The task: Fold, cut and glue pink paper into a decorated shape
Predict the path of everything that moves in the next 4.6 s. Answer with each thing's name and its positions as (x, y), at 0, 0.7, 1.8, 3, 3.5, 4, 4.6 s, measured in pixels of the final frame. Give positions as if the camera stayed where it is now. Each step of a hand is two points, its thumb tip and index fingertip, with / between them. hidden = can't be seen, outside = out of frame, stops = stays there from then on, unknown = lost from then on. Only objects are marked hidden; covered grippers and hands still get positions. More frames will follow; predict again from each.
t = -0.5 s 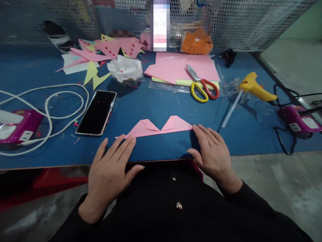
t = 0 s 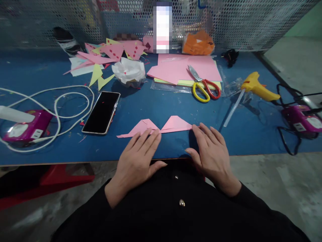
folded pink paper glasses: (160, 130) (157, 130) (157, 130) (157, 130) (165, 130) (166, 126) (166, 126)
left hand: (166, 162)/(159, 135) (168, 163)/(161, 137) (158, 159)/(154, 136) (131, 145)/(128, 132) (164, 132)/(171, 127) (165, 137)/(169, 128) (167, 151)/(171, 148)
right hand: (184, 148)/(191, 126) (174, 153)/(178, 130) (168, 156)/(171, 131) (184, 126)/(182, 131) (195, 143)/(213, 121) (180, 136)/(174, 133) (179, 144)/(174, 146)

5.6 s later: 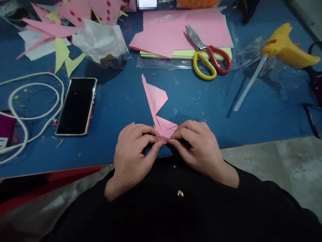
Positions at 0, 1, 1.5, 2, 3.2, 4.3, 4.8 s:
folded pink paper glasses: (157, 114) (157, 115) (157, 114) (157, 115) (157, 115) (157, 117) (168, 102)
left hand: (162, 139)/(160, 144) (161, 139)/(162, 137) (167, 159)/(167, 141) (166, 163)/(164, 141) (166, 162)/(165, 145) (146, 89)/(138, 102) (172, 86)/(161, 90)
right hand: (169, 138)/(172, 141) (169, 138)/(175, 140) (175, 136)/(176, 136) (171, 162)/(166, 142) (172, 171)/(167, 144) (146, 90)/(152, 88) (163, 56)/(168, 54)

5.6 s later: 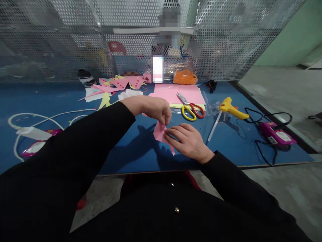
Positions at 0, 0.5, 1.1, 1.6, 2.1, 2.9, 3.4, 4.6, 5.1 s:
folded pink paper glasses: (160, 129) (163, 127) (163, 127) (162, 127) (163, 127) (161, 127) (161, 127) (160, 126) (155, 111)
left hand: (163, 121)/(167, 125) (159, 148)/(162, 145) (159, 140)/(159, 142) (158, 139)/(158, 142) (160, 139)/(160, 140) (171, 153)/(168, 141) (170, 152)/(168, 141) (164, 143)/(166, 147) (140, 105)/(141, 105)
right hand: (169, 138)/(164, 139) (169, 144)/(166, 143) (169, 139)/(169, 142) (169, 139)/(169, 141) (170, 138)/(170, 137) (176, 146)/(166, 134) (174, 149)/(165, 135) (174, 146)/(170, 129) (174, 112)/(171, 112)

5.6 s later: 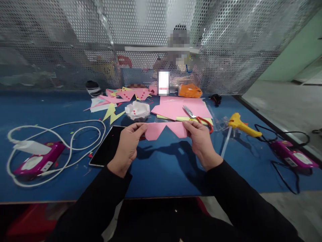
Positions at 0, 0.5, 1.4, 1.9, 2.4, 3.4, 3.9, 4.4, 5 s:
folded pink paper glasses: (167, 128) (167, 127) (169, 124) (164, 121) (160, 125) (149, 135) (147, 138) (148, 139) (151, 140)
yellow hot glue gun: (237, 124) (237, 124) (237, 124) (237, 124) (237, 124) (236, 122) (256, 110) (189, 129) (183, 138)
left hand: (151, 124)/(148, 126) (151, 122)/(151, 128) (156, 129)/(154, 134) (151, 126)/(151, 133) (149, 118)/(149, 115) (159, 125)/(161, 122) (158, 128)/(159, 125) (156, 126)/(155, 127) (159, 128)/(159, 129)
right hand: (182, 121)/(182, 125) (185, 121)/(184, 124) (187, 120)/(187, 123) (184, 119)/(182, 123) (176, 126)/(179, 120) (240, 128)/(242, 131) (243, 116)/(246, 118) (179, 134)/(175, 130) (175, 142)/(175, 140)

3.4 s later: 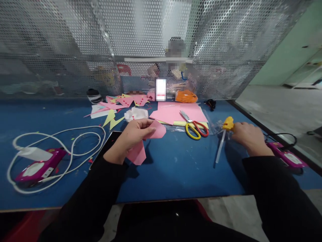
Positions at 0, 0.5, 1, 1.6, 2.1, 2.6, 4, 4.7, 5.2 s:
folded pink paper glasses: (147, 139) (146, 142) (147, 143) (150, 144) (151, 145) (150, 146) (150, 144) (146, 142) (141, 143)
yellow hot glue gun: (230, 125) (246, 114) (184, 132) (179, 141) (177, 141) (178, 140) (177, 139) (182, 128) (219, 122)
left hand: (157, 129)/(159, 126) (156, 132)/(157, 129) (154, 131)/(153, 131) (157, 132)/(157, 133) (158, 131)/(159, 132) (157, 131)/(159, 132) (157, 130)/(158, 129) (151, 130)/(152, 128) (147, 129)/(147, 127)
right hand: (234, 131)/(236, 133) (235, 120)/(237, 121) (176, 138)/(172, 133) (172, 145)/(172, 144) (172, 144)/(174, 144) (172, 144)/(174, 145) (172, 143)/(175, 144) (179, 133)/(182, 132) (218, 124)/(221, 127)

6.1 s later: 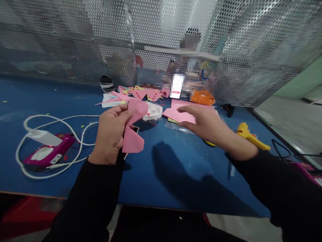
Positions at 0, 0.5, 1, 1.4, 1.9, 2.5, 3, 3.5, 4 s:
folded pink paper glasses: (132, 126) (127, 123) (156, 137) (148, 136) stops
white paper-lined bowl of beads: (153, 112) (154, 118) (171, 148) (168, 146) stops
left hand: (138, 110)/(136, 106) (128, 109)/(127, 104) (164, 125)/(164, 120) (156, 123)/(157, 119) (154, 123)/(156, 119) (154, 123)/(156, 119) (154, 123)/(156, 119) (155, 124)/(155, 119) (156, 125)/(156, 120)
right hand: (179, 123)/(177, 111) (163, 124)/(160, 122) (175, 166)/(170, 164) (182, 143)/(180, 145) (171, 146)/(170, 149) (168, 147)/(168, 148) (170, 144)/(168, 146) (175, 139)/(172, 141) (171, 144)/(174, 148)

